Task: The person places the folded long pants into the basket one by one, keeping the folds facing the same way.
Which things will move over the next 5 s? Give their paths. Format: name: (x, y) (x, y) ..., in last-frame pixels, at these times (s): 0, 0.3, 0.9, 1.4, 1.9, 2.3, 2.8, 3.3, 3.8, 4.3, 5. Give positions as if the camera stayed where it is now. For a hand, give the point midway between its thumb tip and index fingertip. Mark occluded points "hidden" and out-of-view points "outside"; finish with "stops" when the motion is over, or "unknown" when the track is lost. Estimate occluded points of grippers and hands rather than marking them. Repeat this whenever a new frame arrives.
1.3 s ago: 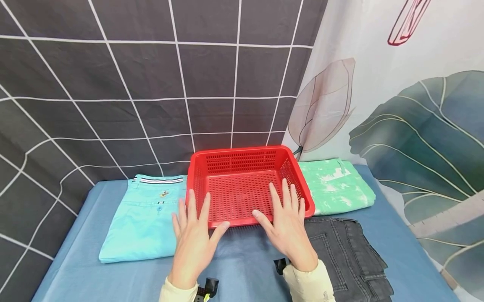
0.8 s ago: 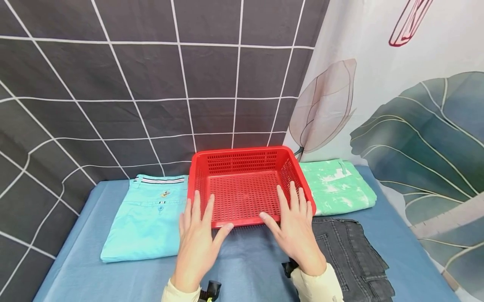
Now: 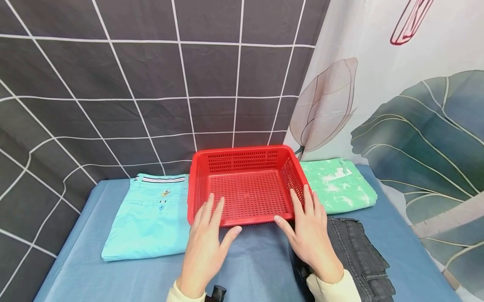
left hand: (236, 213) (242, 215) (252, 222) (259, 227) (267, 231) (274, 234) (284, 241) (289, 245) (293, 247) (298, 251) (303, 254)
right hand: (287, 204) (292, 206) (300, 209) (306, 210) (310, 213) (316, 218) (322, 222) (330, 228) (343, 230) (355, 230) (361, 230)

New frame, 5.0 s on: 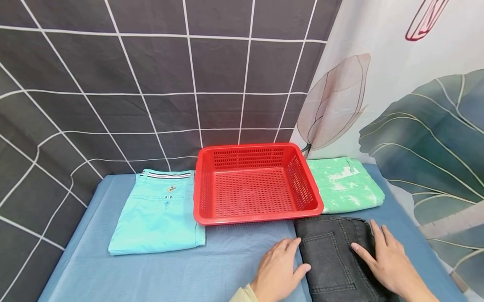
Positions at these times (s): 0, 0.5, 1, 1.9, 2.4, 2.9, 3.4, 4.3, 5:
left hand: (309, 253) (312, 255) (318, 257) (317, 256) (318, 256) (321, 258) stops
right hand: (368, 230) (369, 230) (369, 231) (368, 232) (375, 240) (376, 242) (378, 242) stops

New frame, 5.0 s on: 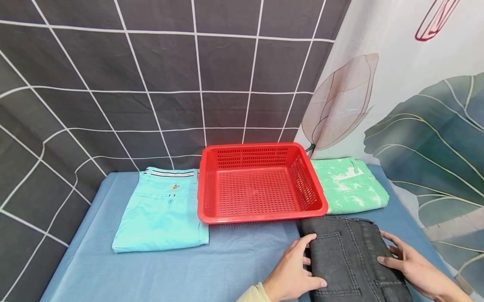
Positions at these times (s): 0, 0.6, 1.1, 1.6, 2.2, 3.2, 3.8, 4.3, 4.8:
folded dark gray jeans: (352, 260) (355, 263) (355, 264) (356, 265) (358, 265) (360, 265) (363, 264) (361, 262) (360, 260)
left hand: (326, 260) (330, 263) (331, 265) (332, 266) (333, 267) (335, 268) (336, 266) (335, 264) (335, 261)
right hand: (386, 244) (388, 248) (389, 249) (391, 249) (392, 248) (396, 247) (404, 245) (401, 240) (399, 240)

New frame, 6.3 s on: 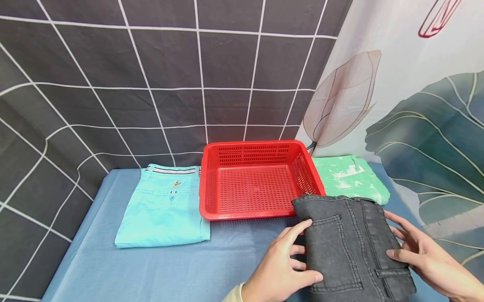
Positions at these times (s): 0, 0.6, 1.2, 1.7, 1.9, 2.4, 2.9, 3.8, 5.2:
folded dark gray jeans: (351, 248) (347, 246) (340, 244) (336, 243) (335, 242) (331, 240) (328, 238) (321, 234) (306, 226)
left hand: (322, 247) (318, 245) (310, 241) (305, 240) (304, 239) (298, 236) (295, 233) (288, 230) (274, 223)
right hand: (390, 229) (386, 228) (377, 223) (374, 223) (373, 222) (369, 220) (365, 218) (358, 214) (344, 207)

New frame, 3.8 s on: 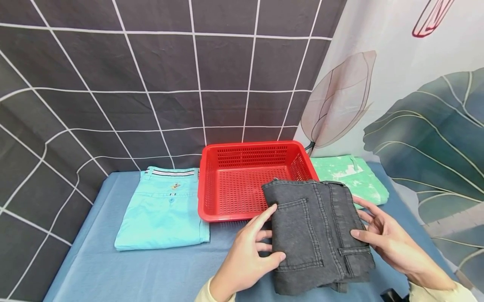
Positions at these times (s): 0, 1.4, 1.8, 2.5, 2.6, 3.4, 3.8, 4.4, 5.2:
folded dark gray jeans: (318, 234) (304, 226) (301, 224) (294, 220) (294, 219) (287, 212) (286, 210) (282, 206) (276, 201)
left hand: (285, 230) (271, 223) (268, 220) (260, 216) (259, 215) (254, 210) (252, 208) (250, 205) (250, 204)
right hand: (355, 214) (342, 207) (339, 205) (332, 204) (331, 204) (325, 201) (321, 199) (318, 196) (313, 191)

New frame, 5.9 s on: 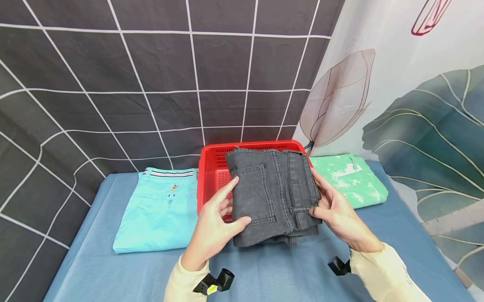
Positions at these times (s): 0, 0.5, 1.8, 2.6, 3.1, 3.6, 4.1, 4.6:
folded dark gray jeans: (273, 195) (271, 191) (262, 181) (255, 176) (251, 173) (248, 171) (245, 173) (244, 174)
left hand: (248, 199) (246, 194) (238, 182) (232, 177) (227, 174) (224, 173) stops
right hand: (314, 190) (310, 186) (300, 176) (292, 169) (287, 165) (282, 165) (278, 166) (276, 168)

